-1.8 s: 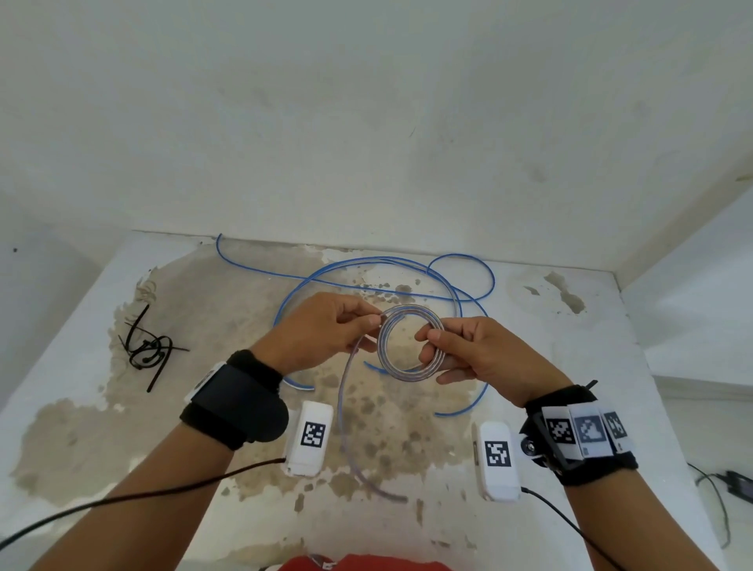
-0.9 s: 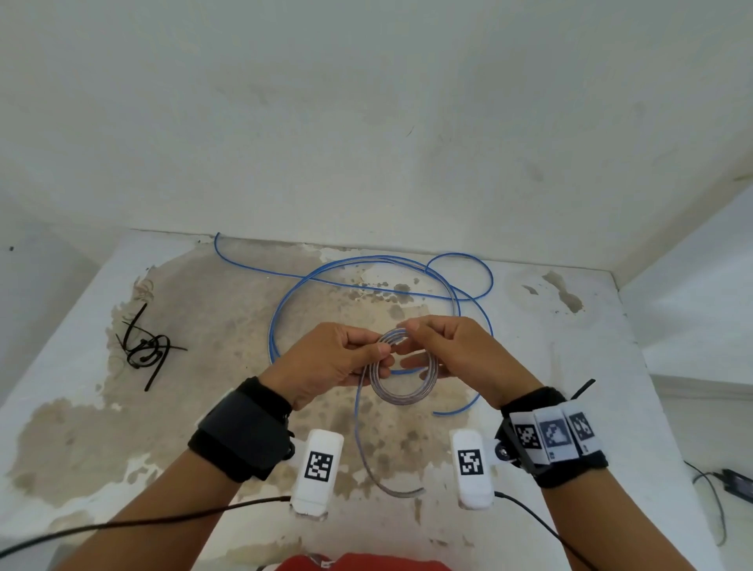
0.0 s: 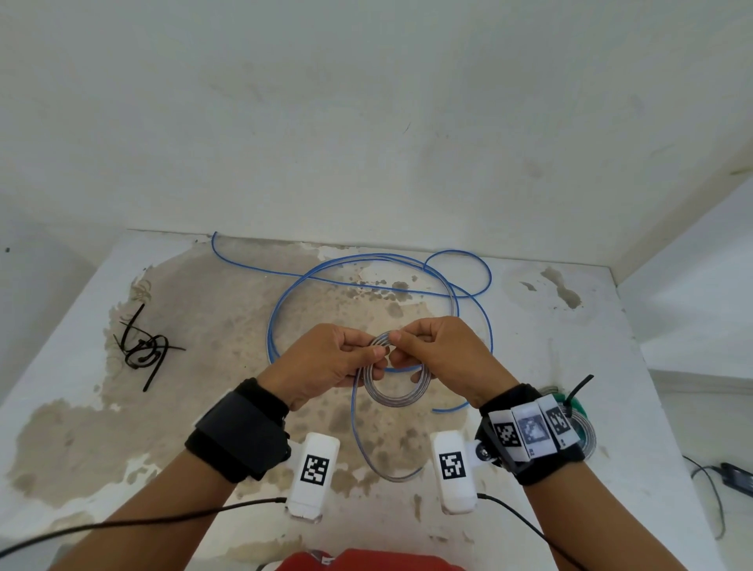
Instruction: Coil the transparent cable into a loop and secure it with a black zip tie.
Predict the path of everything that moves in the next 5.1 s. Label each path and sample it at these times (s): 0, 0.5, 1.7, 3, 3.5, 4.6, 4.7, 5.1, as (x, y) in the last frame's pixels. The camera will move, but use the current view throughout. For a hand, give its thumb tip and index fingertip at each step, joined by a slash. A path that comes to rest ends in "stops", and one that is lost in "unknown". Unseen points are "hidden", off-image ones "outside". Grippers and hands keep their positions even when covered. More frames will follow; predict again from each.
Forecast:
transparent cable: (395, 369) (386, 356) (372, 304) (360, 299) (345, 350) (287, 368) (289, 368) (295, 366)
left hand: (383, 350)/(389, 351) (370, 338)/(378, 337) (350, 303)/(358, 299) (334, 296)/(345, 294) (322, 337)/(332, 337) (284, 339)/(289, 353) (288, 334)/(292, 351) (291, 311)/(297, 342)
right hand: (390, 330)/(388, 340) (396, 326)/(386, 339) (385, 319)/(382, 331) (437, 285)/(419, 275) (361, 309)/(351, 304) (308, 342)/(288, 323) (310, 342)/(292, 322) (309, 349)/(300, 335)

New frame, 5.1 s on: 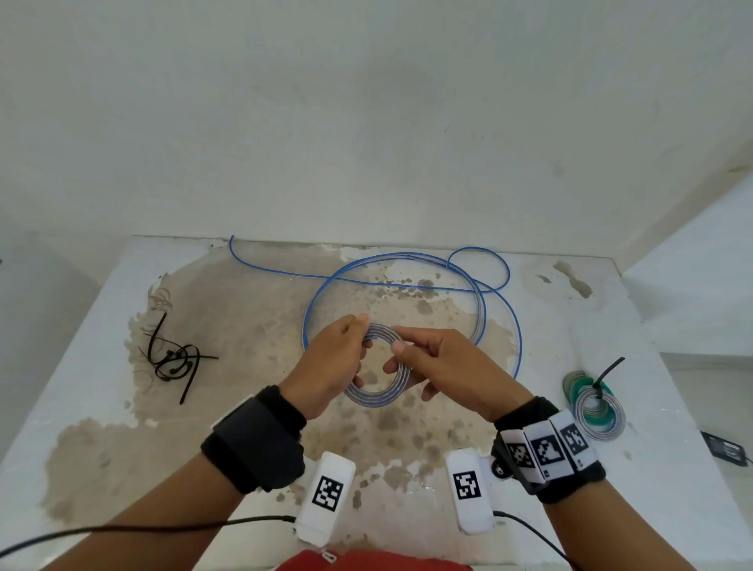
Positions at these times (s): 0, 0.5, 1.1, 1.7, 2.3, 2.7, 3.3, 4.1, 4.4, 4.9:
transparent cable: (376, 365) (411, 374) (455, 377) (425, 369) (220, 383) (134, 382) (169, 368) (397, 358) (425, 357) (445, 347)
black zip tie: hidden hidden hidden hidden hidden hidden (225, 315) (399, 315) (433, 314) (450, 314)
left hand: (365, 311)/(373, 341) (402, 319)/(396, 346) (447, 322)/(443, 338) (408, 327)/(417, 332) (202, 348)/(210, 355) (112, 347)/(126, 357) (152, 332)/(163, 342) (383, 313)/(386, 326) (415, 310)/(418, 315) (428, 300)/(436, 318)
right hand: (394, 346)/(379, 334) (423, 335)/(411, 355) (454, 339)/(448, 359) (433, 336)/(422, 350) (228, 340)/(220, 366) (182, 386)/(190, 391) (228, 335)/(218, 333) (418, 341)/(411, 335) (454, 340)/(448, 334) (469, 306)/(466, 300)

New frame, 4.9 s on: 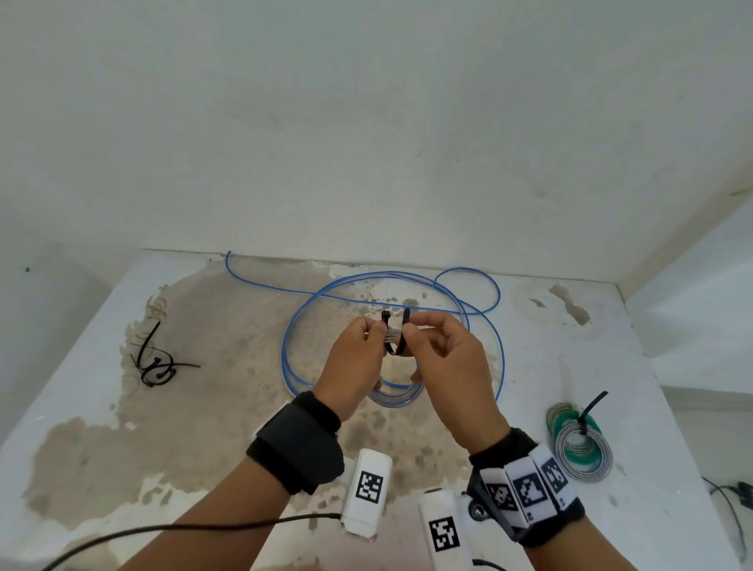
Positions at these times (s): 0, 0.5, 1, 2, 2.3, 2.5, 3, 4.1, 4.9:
transparent cable: (394, 370) (401, 377) (406, 382) (408, 383) (409, 387) (413, 386) (413, 394) (333, 393) (312, 399)
black zip tie: (395, 336) (399, 341) (409, 345) (411, 346) (409, 352) (414, 340) (418, 334) (338, 319) (330, 325)
left hand: (379, 321)/(387, 339) (390, 322)/(394, 344) (399, 326)/(403, 345) (402, 336)/(418, 333) (403, 336)/(418, 339) (406, 332)/(409, 337) (408, 345)/(405, 360) (328, 337)/(326, 355) (319, 337)/(333, 360)
right hand: (407, 329)/(406, 322) (401, 328)/(399, 312) (408, 332)/(402, 315) (414, 324)/(410, 314) (415, 320)/(411, 326) (417, 315)/(415, 319) (421, 290)/(419, 298) (332, 329)/(333, 339) (328, 332)/(324, 341)

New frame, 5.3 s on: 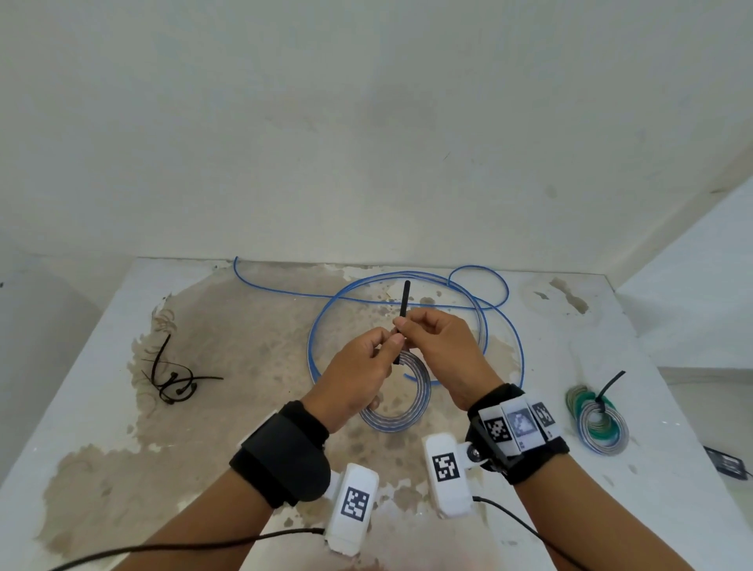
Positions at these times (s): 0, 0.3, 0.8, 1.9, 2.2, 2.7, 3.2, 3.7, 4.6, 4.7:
transparent cable: (394, 391) (399, 380) (371, 373) (348, 365) (357, 387) (365, 364) (453, 379) (551, 423) (604, 454) (607, 455)
black zip tie: (402, 318) (407, 297) (373, 311) (352, 316) (370, 331) (359, 317) (440, 335) (521, 385) (601, 413) (602, 413)
left hand: (401, 336)/(406, 355) (405, 330)/(405, 346) (373, 323)/(371, 340) (352, 304)/(365, 317) (371, 328)/(380, 344) (361, 311)/(374, 324) (450, 329)/(464, 341) (527, 373)/(544, 388) (479, 502)/(467, 436) (479, 501)/(467, 437)
right hand: (399, 319)/(397, 330) (400, 304)/(401, 318) (381, 308)/(373, 323) (371, 347)/(361, 356) (370, 311)/(360, 328) (403, 351)/(371, 359) (481, 397)/(462, 388) (591, 447)/(566, 430) (605, 482)/(595, 465) (606, 480)/(598, 464)

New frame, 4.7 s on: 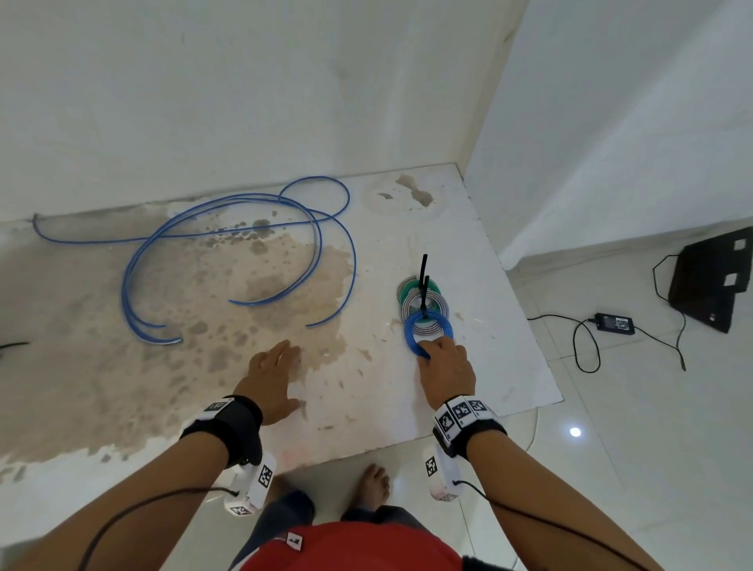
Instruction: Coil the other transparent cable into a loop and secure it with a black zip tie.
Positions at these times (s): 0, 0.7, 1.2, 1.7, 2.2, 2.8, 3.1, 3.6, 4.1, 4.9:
transparent cable with blue tint: (222, 199) (222, 199) (222, 199) (213, 198) (216, 198) (201, 194) (183, 180) (140, 74) (142, 110) (141, 247)
left hand: (302, 400)/(294, 346) (278, 360)/(285, 355) (159, 307)/(150, 291) (120, 274)/(128, 277) (134, 272)/(136, 271) (102, 247)/(114, 269) (61, 212)/(52, 248) outside/(21, 148) (51, 174)/(56, 189) (107, 235)/(132, 223)
right hand: (423, 356)/(422, 345) (358, 351)/(354, 347) (259, 294)/(258, 298) (252, 298)/(252, 298) (254, 301)/(256, 298) (229, 234)/(256, 212) (260, 222)/(267, 184) (221, 159)/(224, 170) (177, 180)/(173, 202) (104, 251)/(97, 253)

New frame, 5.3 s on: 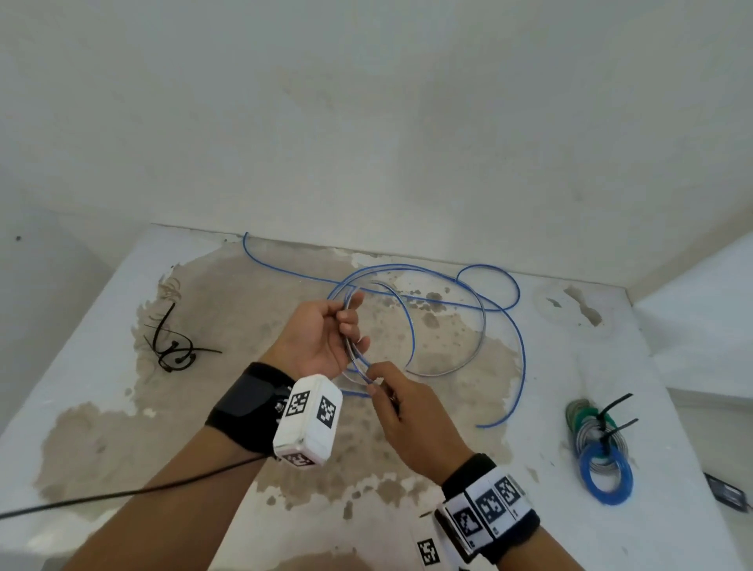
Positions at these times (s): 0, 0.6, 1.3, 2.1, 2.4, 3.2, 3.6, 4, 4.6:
transparent cable with blue tint: (371, 330) (386, 321) (361, 318) (356, 318) (365, 314) (324, 284) (328, 272) (378, 314) (369, 325)
left hand: (345, 308)/(363, 298) (357, 284)/(360, 302) (330, 272)/(337, 275) (328, 286)/(331, 286) (338, 292)/(346, 296) (297, 254)/(301, 251) (303, 238)/(308, 238) (354, 279)/(370, 285) (373, 291)/(384, 305)
right hand: (372, 387)/(363, 386) (429, 313)/(404, 320) (353, 337)/(353, 353) (378, 323)/(362, 332) (399, 291)/(385, 276) (345, 375)/(338, 387) (377, 337)/(354, 357) (417, 291)/(398, 296) (396, 317)/(388, 327)

